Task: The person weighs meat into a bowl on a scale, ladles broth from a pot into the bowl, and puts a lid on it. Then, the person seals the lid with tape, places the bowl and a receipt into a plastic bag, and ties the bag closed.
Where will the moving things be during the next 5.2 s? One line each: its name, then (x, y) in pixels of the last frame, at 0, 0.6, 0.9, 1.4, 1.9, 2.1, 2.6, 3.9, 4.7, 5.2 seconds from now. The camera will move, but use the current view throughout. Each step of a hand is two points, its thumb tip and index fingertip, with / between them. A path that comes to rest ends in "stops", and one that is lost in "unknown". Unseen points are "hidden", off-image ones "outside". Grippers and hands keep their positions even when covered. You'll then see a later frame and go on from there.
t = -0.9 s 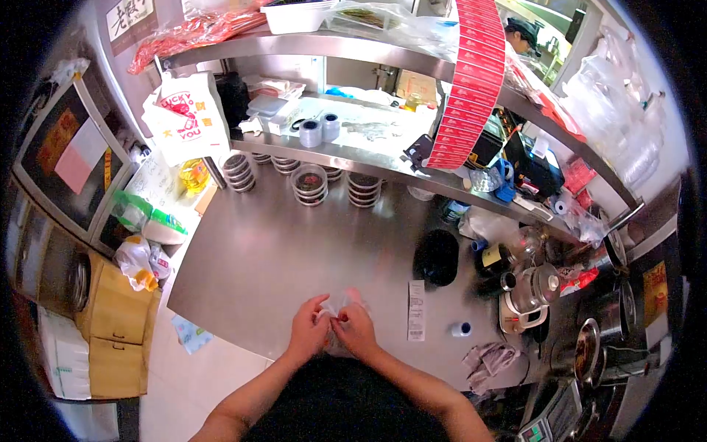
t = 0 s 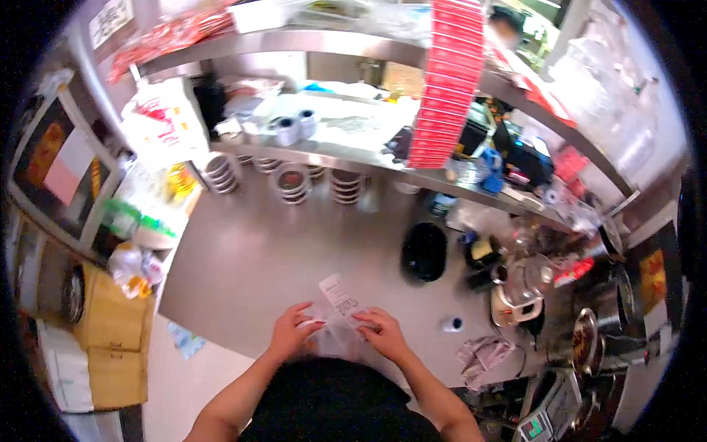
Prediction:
clear plastic bag with packed bowl: (329, 333) (322, 335) (336, 333) (337, 331) (328, 333) (305, 327) (251, 296) (373, 117) (384, 111) (377, 103)
white paper receipt: (345, 302) (325, 319) (333, 321) (324, 316) (329, 321) (311, 316) (262, 292) (389, 101) hidden hidden
left hand: (319, 326)/(309, 306) (316, 326)/(310, 308) (320, 326)/(314, 309) (323, 322)/(314, 304) (309, 335)/(290, 310) (300, 336)/(280, 318) (244, 296)/(227, 278) (345, 64)/(345, 66) (399, 77)/(406, 77) (418, 81)/(426, 81)
right hand: (360, 329)/(356, 315) (354, 340)/(342, 330) (351, 341)/(342, 331) (325, 317)/(323, 314) (355, 328)/(346, 334) (331, 330)/(323, 332) (283, 312)/(290, 302) (384, 137)/(391, 109) (426, 98)/(424, 99) (433, 107)/(441, 103)

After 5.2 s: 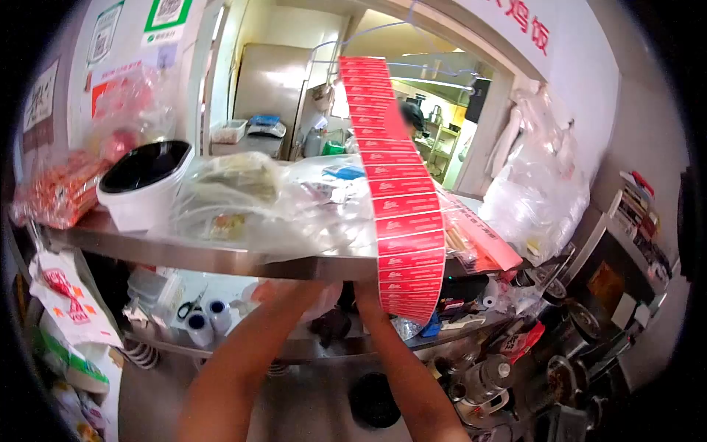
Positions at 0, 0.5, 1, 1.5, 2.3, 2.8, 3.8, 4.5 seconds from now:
clear plastic bag with packed bowl: (296, 296) (293, 294) (293, 296) (296, 305) outside (158, 419) (181, 441) (181, 441)
white paper receipt: hidden hidden hidden hidden outside (147, 423) outside outside
left hand: (335, 244)/(342, 241) (335, 252)/(342, 250) (338, 252)/(343, 251) (269, 261)/(276, 261) outside (140, 407)/(130, 398) outside (458, 430)/(442, 413)
right hand: (354, 272)/(363, 262) (350, 270)/(366, 251) (351, 267)/(366, 244) (337, 393)/(346, 368) outside outside outside outside

